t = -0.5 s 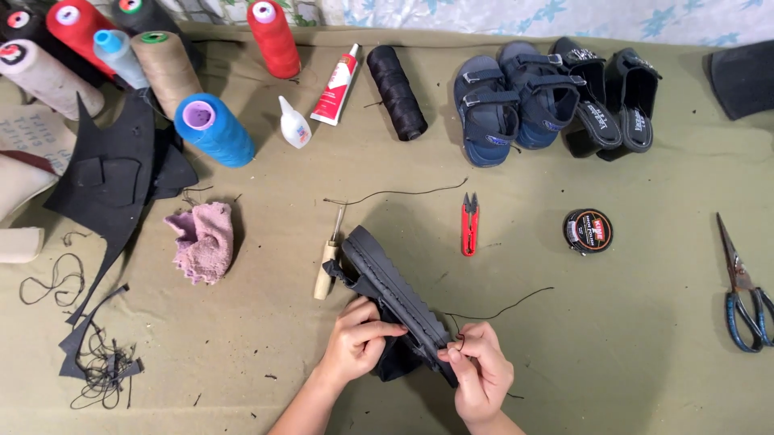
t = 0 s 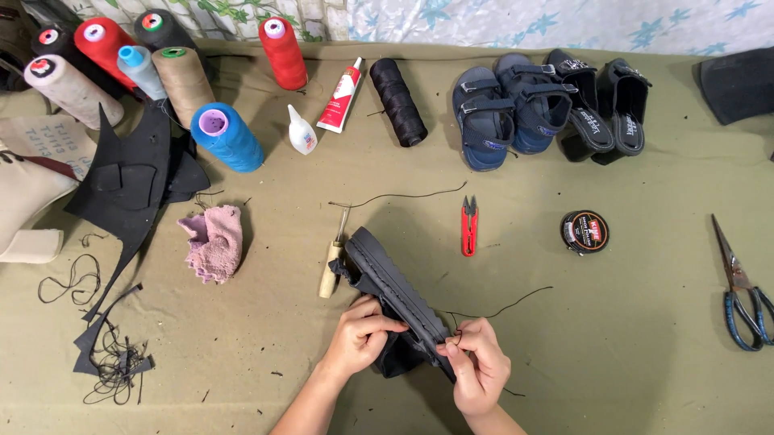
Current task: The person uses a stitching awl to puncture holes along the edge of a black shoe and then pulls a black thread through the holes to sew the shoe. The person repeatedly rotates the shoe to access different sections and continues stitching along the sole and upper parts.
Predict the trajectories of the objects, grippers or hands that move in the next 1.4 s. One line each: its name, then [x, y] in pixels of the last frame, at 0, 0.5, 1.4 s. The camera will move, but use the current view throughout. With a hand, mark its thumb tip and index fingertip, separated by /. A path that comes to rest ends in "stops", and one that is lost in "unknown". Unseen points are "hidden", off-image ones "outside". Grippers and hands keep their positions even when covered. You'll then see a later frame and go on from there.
black stitching thread: [486, 317] [498, 310] [521, 350]
left hand: [383, 321]/[405, 329] [364, 319]/[371, 316] [357, 303]/[360, 298]
right hand: [453, 344]/[446, 352] [479, 324]/[481, 338] [675, 392]/[694, 380]

